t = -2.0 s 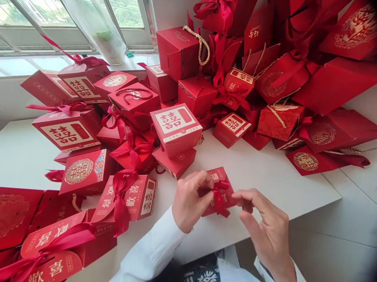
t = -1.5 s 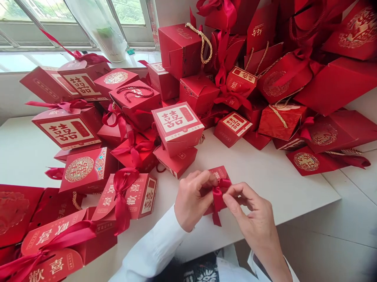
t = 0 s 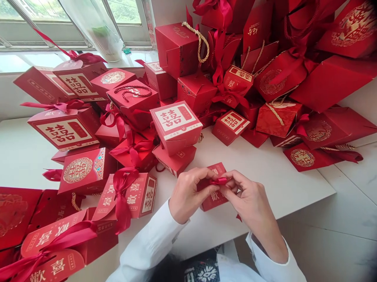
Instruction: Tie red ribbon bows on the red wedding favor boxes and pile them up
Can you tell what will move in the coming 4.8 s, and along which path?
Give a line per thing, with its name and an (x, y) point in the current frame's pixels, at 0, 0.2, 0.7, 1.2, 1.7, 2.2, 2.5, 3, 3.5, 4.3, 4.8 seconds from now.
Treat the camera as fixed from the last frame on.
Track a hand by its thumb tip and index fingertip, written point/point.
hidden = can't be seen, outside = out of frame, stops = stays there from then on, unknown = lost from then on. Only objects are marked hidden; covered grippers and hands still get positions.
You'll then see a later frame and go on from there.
left hand: (219, 186)/(219, 182) (216, 183)/(218, 180) (217, 181)/(218, 171) (211, 178)/(214, 171) (214, 184)/(212, 168) (212, 181)/(210, 165) (211, 180)/(209, 164) (204, 179)/(200, 164) (200, 179)/(195, 170) (206, 190)/(206, 179) (201, 181)/(204, 176)
right hand: (221, 184)/(217, 184) (222, 182)/(215, 181) (225, 184)/(221, 186) (221, 182)/(221, 190) (221, 183)/(219, 188) (222, 181)/(220, 172) (223, 176)/(213, 176) (227, 176)/(222, 179) (230, 174)/(224, 174) (224, 170)/(224, 172) (231, 202)/(233, 206)

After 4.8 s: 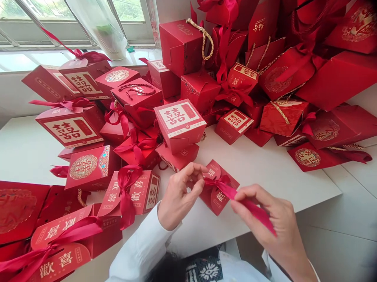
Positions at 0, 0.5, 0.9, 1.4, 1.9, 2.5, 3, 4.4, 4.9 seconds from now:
left hand: (204, 179)/(207, 174) (202, 177)/(212, 177) (219, 187)/(216, 180) (215, 188)/(205, 189) (223, 182)/(221, 185) (223, 182)/(220, 179) (219, 184)/(219, 185) (220, 186)/(221, 184) (214, 182)/(213, 189)
right hand: (235, 200)/(236, 205) (225, 229)/(223, 234) (233, 185)/(232, 179) (231, 177)/(230, 182) (229, 178)/(228, 182) (233, 176)/(232, 179) (235, 173)/(233, 176) (232, 176)/(227, 169) (234, 176)/(234, 182)

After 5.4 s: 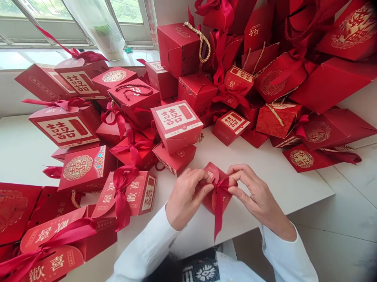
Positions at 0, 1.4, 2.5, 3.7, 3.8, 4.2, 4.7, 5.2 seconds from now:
left hand: (211, 183)/(209, 189) (212, 183)/(211, 188) (214, 183)/(212, 183) (218, 182)/(216, 189) (218, 183)/(218, 189) (220, 189)/(220, 188) (217, 188)/(218, 192) (220, 185)/(222, 188)
right hand: (230, 186)/(233, 191) (220, 202)/(209, 203) (224, 190)/(217, 189) (237, 188)/(236, 192) (239, 187)/(235, 185) (231, 184)/(226, 184) stops

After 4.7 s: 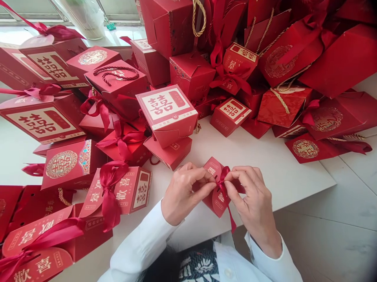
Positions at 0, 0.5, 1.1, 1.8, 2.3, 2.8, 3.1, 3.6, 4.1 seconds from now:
small red favor box with ribbon bow: (216, 186) (216, 188) (217, 187) (212, 189) (211, 188) (210, 190) (209, 190) (212, 191) (209, 190)
left hand: (214, 183)/(214, 188) (216, 181)/(218, 184) (211, 181)/(212, 180) (210, 186)/(207, 179) (211, 194)/(211, 179) (200, 186)/(204, 185) (199, 184)/(201, 191) (201, 191)/(202, 192) (204, 195)/(204, 189)
right hand: (229, 180)/(226, 184) (228, 180)/(225, 181) (236, 184)/(236, 180) (220, 188)/(213, 187) (220, 189)/(214, 187) (219, 190)/(211, 191) (218, 191)/(209, 191) (232, 188)/(230, 180) (217, 174)/(218, 178)

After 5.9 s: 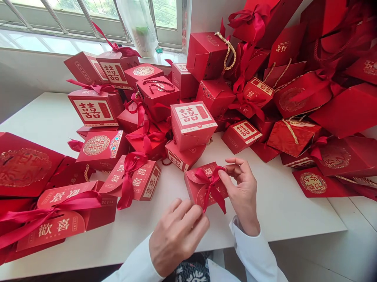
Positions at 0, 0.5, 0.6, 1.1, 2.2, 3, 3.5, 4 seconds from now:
left hand: (201, 215)/(200, 224) (202, 225)/(199, 237) (202, 226)/(198, 239) (206, 199)/(217, 194) (188, 181)/(194, 185) (196, 199)/(197, 188) (194, 192)/(198, 192) (194, 192)/(197, 192)
right hand: (221, 170)/(226, 163) (218, 168)/(223, 160) (217, 168)/(222, 160) (232, 187)/(235, 181) (216, 177)/(216, 166) (216, 177)/(220, 163) (217, 177)/(220, 165) (210, 180)/(213, 166)

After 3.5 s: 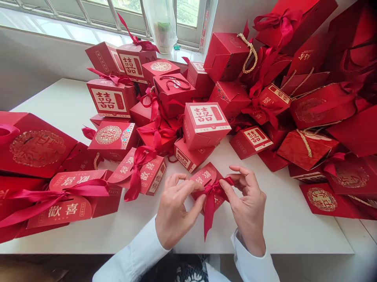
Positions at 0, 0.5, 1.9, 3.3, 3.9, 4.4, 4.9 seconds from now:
small red favor box with ribbon bow: (209, 189) (208, 189) (209, 188) (209, 190) (206, 191) (203, 197) (202, 197)
left hand: (200, 192)/(204, 193) (201, 192)/(205, 193) (212, 186)/(211, 189) (208, 189)/(207, 200) (194, 192)/(192, 179) (195, 206)/(187, 174) (183, 214)/(190, 218)
right hand: (225, 180)/(230, 168) (218, 182)/(222, 168) (220, 181)/(223, 167) (217, 175)/(222, 163) (239, 174)/(234, 169) (223, 214)/(222, 196) (202, 219)/(216, 171)

